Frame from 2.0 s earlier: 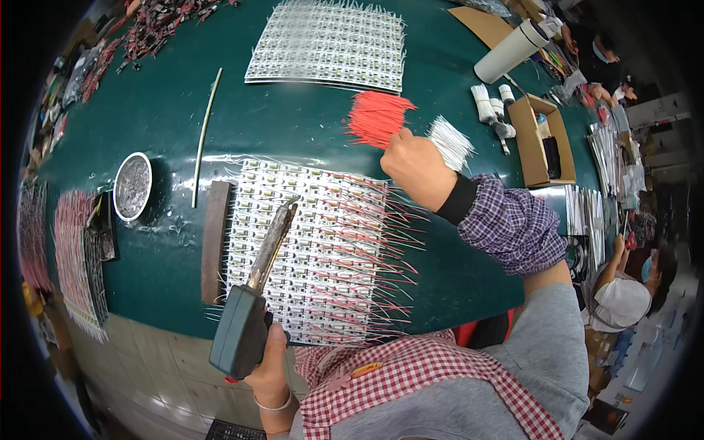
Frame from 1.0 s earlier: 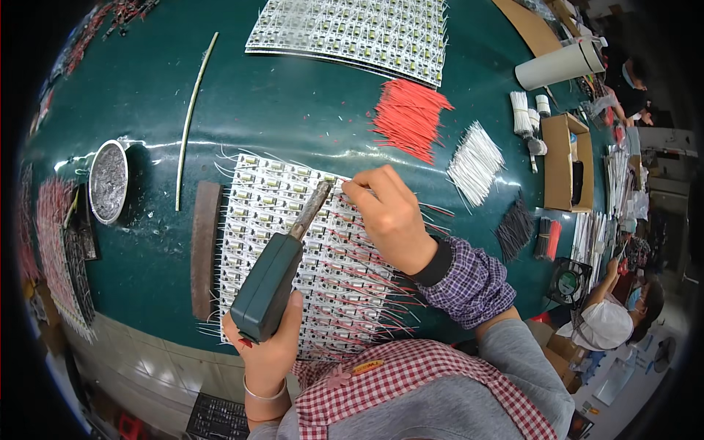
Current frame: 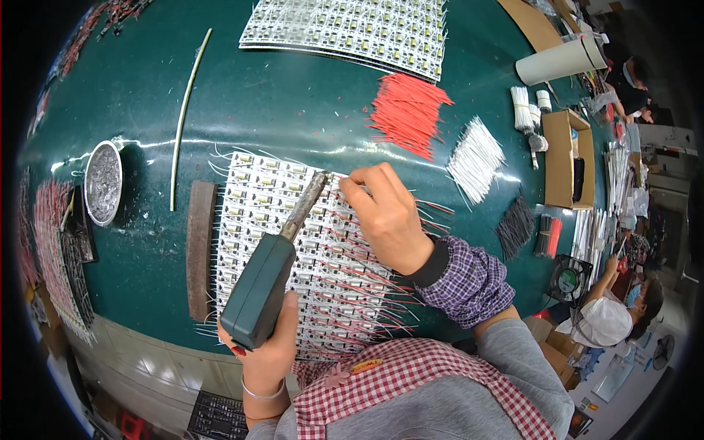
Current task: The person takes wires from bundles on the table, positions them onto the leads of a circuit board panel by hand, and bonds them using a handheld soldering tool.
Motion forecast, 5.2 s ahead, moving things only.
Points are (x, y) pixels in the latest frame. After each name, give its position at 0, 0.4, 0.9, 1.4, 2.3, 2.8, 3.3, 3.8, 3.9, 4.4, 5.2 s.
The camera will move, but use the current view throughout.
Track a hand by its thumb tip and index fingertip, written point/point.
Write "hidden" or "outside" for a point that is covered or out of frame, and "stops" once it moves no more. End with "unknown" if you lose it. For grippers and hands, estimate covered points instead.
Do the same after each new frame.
dark green soldering gun: (268, 267) (258, 270) (271, 280) (279, 278) (267, 288) (272, 295) (278, 296) (263, 303) (264, 303) (266, 312) (275, 310)
small bunch of red wires: (345, 176) (346, 177) (343, 194) (342, 196) (343, 196) (339, 211) (337, 211) (338, 209) (338, 209) (335, 228) (336, 228)
left hand: (292, 296)/(272, 283) (287, 302)/(261, 283) (291, 307)/(270, 295) (293, 306)/(274, 294) (290, 317)/(268, 302) (289, 321)/(274, 310) (290, 320)/(279, 314) (279, 328)/(261, 318) (284, 329)/(264, 316) (287, 334)/(268, 323) (291, 336)/(279, 328)
right hand: (356, 202)/(348, 183) (360, 203)/(351, 184) (358, 218)/(344, 196) (359, 218)/(344, 198) (356, 220)/(345, 199) (354, 234)/(341, 213) (352, 234)/(340, 212) (352, 234)/(340, 213) (352, 235)/(340, 213) (354, 247)/(335, 232) (354, 246)/(335, 232)

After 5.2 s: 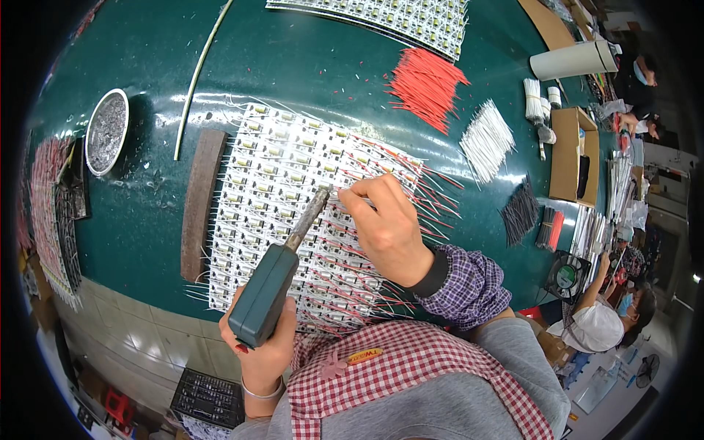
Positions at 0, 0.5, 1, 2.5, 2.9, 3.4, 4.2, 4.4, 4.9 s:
dark green soldering gun: (273, 274) (262, 284) (266, 291) (265, 302) (272, 302) (263, 305) (251, 312) (259, 316) (269, 316)
small bunch of red wires: (345, 190) (345, 189) (340, 206) (336, 221) (335, 221) (336, 221) (356, 255) (331, 238) (330, 235)
left hand: (287, 303)/(276, 294) (285, 311)/(261, 297) (286, 317)/(266, 304) (283, 326)/(260, 314) (285, 325)/(274, 319) (283, 329)/(268, 322) (278, 333)/(258, 322) (281, 337)/(261, 327) (283, 337)/(272, 330)
right hand: (362, 211)/(345, 193) (359, 215)/(348, 194) (356, 225)/(339, 210) (353, 240)/(337, 226) (351, 241)/(335, 225) (350, 243)/(336, 223) (381, 272)/(363, 261) (354, 255)/(335, 244) (348, 253)/(332, 240)

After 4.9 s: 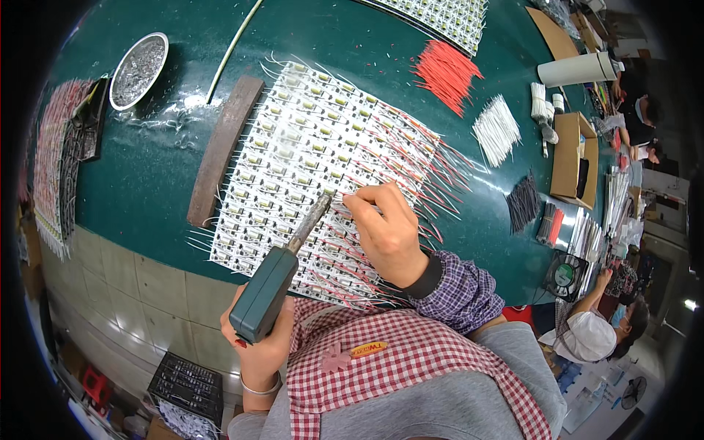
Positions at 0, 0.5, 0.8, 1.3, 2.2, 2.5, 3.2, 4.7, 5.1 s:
dark green soldering gun: (274, 275) (277, 273) (276, 273) (271, 276) (278, 272) (256, 277) (240, 283) (99, 306) (134, 182)
left hand: (286, 299)/(275, 290) (287, 298)/(277, 290) (288, 300)/(279, 293) (286, 301)/(273, 291) (289, 299)/(279, 293) (278, 303)/(264, 288) (270, 312)/(243, 275) (134, 295)/(98, 277) (170, 196)/(153, 180)

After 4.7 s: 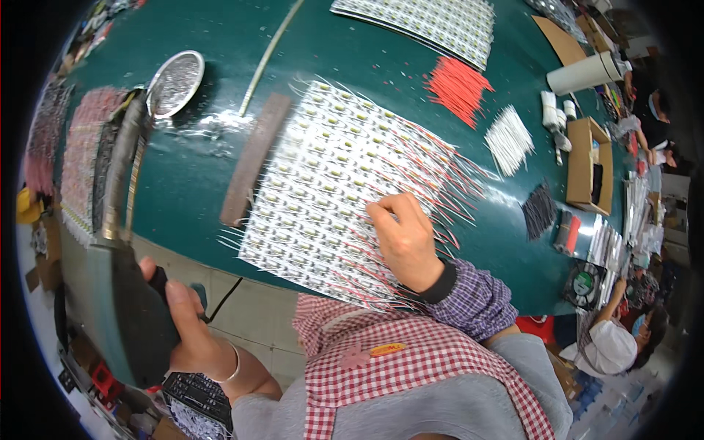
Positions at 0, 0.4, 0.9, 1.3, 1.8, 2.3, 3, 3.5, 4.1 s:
dark green soldering gun: (130, 286) (172, 183) (253, 278) (279, 287) (293, 287) (287, 292) (283, 297) (288, 301) (293, 299)
small bunch of red wires: (371, 202) (370, 205) (391, 225) (362, 216) (362, 217) (362, 215) (363, 225) (357, 229) (356, 229)
left hand: (166, 280)/(132, 261) (206, 197)/(190, 182) (286, 304)/(257, 275) (298, 312)/(278, 290) (310, 310)/(297, 301) (308, 313)/(293, 303) (306, 316)/(289, 305) (308, 321)/(293, 312) (308, 321)/(297, 314)
right hand: (383, 223)/(372, 209) (385, 226)/(374, 211) (406, 236)/(401, 227) (378, 231)/(368, 220) (378, 235)/(364, 220) (376, 236)/(364, 220) (380, 244)/(368, 227) (373, 248)/(358, 232) (369, 243)/(356, 231)

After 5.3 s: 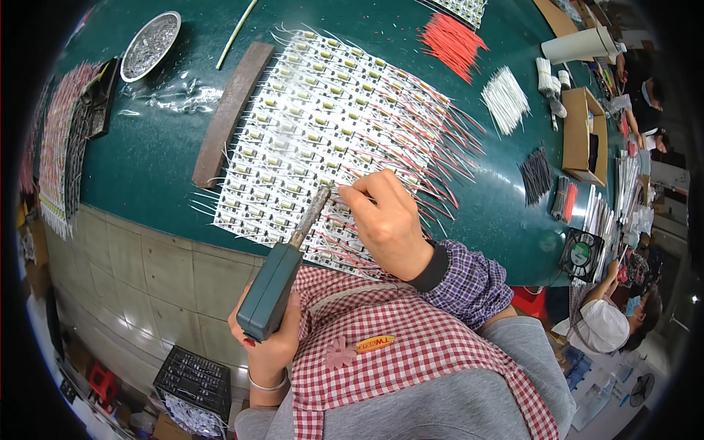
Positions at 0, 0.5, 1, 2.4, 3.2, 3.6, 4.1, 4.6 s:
dark green soldering gun: (278, 271) (272, 276) (276, 273) (253, 286) (273, 285) (274, 283) (263, 292) (265, 300)
small bunch of red wires: (344, 186) (344, 185) hidden (387, 204) (339, 202) (341, 203) (340, 203) (334, 216)
left hand: (293, 296)/(283, 288) (295, 299)/(275, 291) (294, 296)/(281, 289) (283, 305)/(260, 290) (292, 307)/(277, 298) (293, 308)/(280, 299) (287, 311)/(268, 297) (289, 318)/(270, 307)

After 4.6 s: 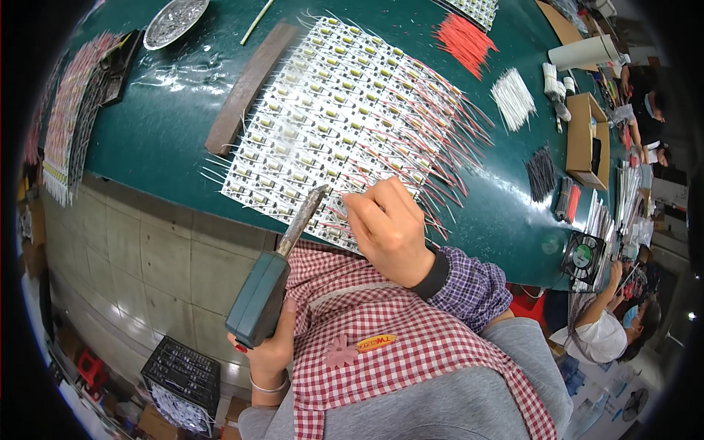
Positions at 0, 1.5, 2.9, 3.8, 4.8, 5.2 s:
dark green soldering gun: (266, 279) (257, 289) (248, 295) (244, 289) (268, 301) (255, 306)
small bunch of red wires: (345, 195) (368, 221) hidden hidden hidden hidden
single red wire: hidden hidden hidden (463, 116) (337, 226) (338, 226)
left hand: (290, 300)/(271, 287) (282, 308)/(262, 292) (274, 312)/(253, 294) (269, 303)/(248, 286) (288, 319)/(273, 311) (281, 326)/(262, 311)
right hand: (356, 208)/(349, 198) (379, 234)/(374, 224) (348, 219)/(351, 216) (475, 131)/(473, 125) (339, 226)/(343, 225) (339, 226)/(343, 224)

